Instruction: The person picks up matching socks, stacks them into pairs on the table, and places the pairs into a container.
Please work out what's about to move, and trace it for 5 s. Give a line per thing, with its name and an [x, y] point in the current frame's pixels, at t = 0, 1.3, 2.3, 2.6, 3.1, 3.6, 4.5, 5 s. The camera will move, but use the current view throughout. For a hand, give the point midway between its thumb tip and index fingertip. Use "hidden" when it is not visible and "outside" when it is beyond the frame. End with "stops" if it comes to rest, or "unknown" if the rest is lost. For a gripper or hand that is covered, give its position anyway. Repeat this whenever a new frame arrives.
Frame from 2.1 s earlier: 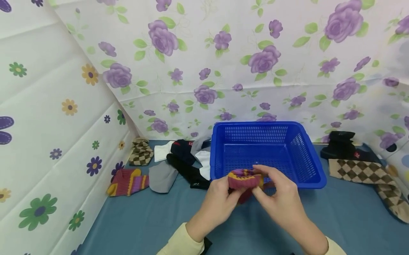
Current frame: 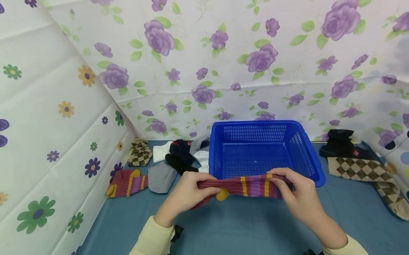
maroon sock with purple and yellow stripes: [235, 187] [246, 210] [249, 214] [248, 212] [248, 212] [249, 212] [257, 218] [257, 218]
left hand: [217, 185] [200, 198] [215, 202] [214, 198] [213, 197] [211, 191] [145, 169] [142, 182]
right hand: [266, 175] [281, 202] [269, 208] [270, 206] [270, 203] stops

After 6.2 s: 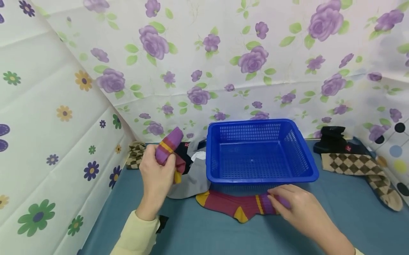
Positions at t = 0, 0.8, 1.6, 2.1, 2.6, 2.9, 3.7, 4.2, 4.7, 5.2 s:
maroon sock with purple and yellow stripes: [171, 154] [245, 182] [249, 182] [246, 190] [243, 194] [242, 197] [242, 204] stops
left hand: [168, 152] [245, 184] [247, 186] [247, 191] [231, 199] [217, 202] [206, 194] [202, 196] [205, 192] [205, 187]
right hand: [265, 195] [243, 181] [256, 171] [255, 174] [265, 172] [271, 179] [266, 197] [268, 195] [267, 192] [269, 191]

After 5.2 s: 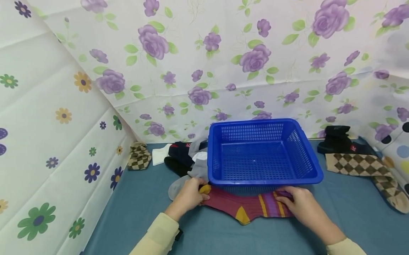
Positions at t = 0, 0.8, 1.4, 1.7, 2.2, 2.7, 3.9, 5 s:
maroon sock with purple and yellow stripes: [253, 216] [253, 216] [247, 207] [246, 209] [247, 210] [247, 210] [255, 192] [256, 156]
maroon sock with purple and yellow stripes: [245, 206] [245, 205] [245, 206] [245, 205] [246, 206] [246, 206] [253, 188] [255, 155]
left hand: [207, 189] [202, 185] [204, 191] [205, 192] [206, 194] [208, 195] [208, 180] [223, 148]
right hand: [272, 193] [276, 192] [277, 192] [278, 196] [280, 201] [277, 199] [300, 183] [281, 143]

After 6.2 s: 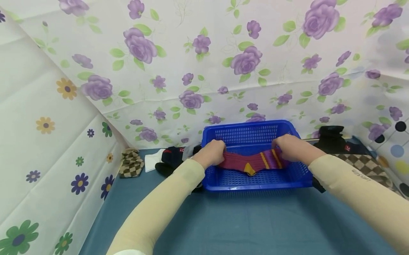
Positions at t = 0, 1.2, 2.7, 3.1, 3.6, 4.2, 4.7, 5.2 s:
gray ankle sock: hidden hidden [192, 175] [192, 181] [178, 172] [231, 182] [244, 193] [245, 202]
left hand: [220, 154] [223, 144] [198, 176] [193, 185] [175, 167] [229, 178] [244, 198] [239, 191]
right hand: [272, 151] [262, 150] [247, 211] [245, 214] [245, 210] [242, 183] [239, 180] [238, 183]

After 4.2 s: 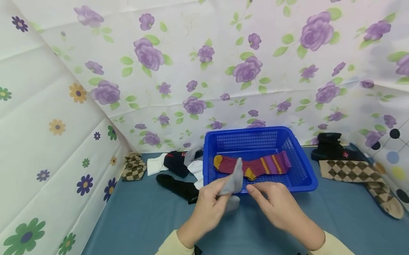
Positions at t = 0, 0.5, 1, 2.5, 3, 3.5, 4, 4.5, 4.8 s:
gray ankle sock: [233, 184] [245, 196] [246, 204] [242, 217] [244, 221] stops
left hand: [231, 181] [245, 201] [240, 193] [216, 215] [212, 211] [208, 201] [206, 200] [217, 212] [215, 214]
right hand: [243, 186] [241, 183] [240, 185] [265, 202] [263, 208] [257, 209] [262, 205] [254, 216] [255, 216]

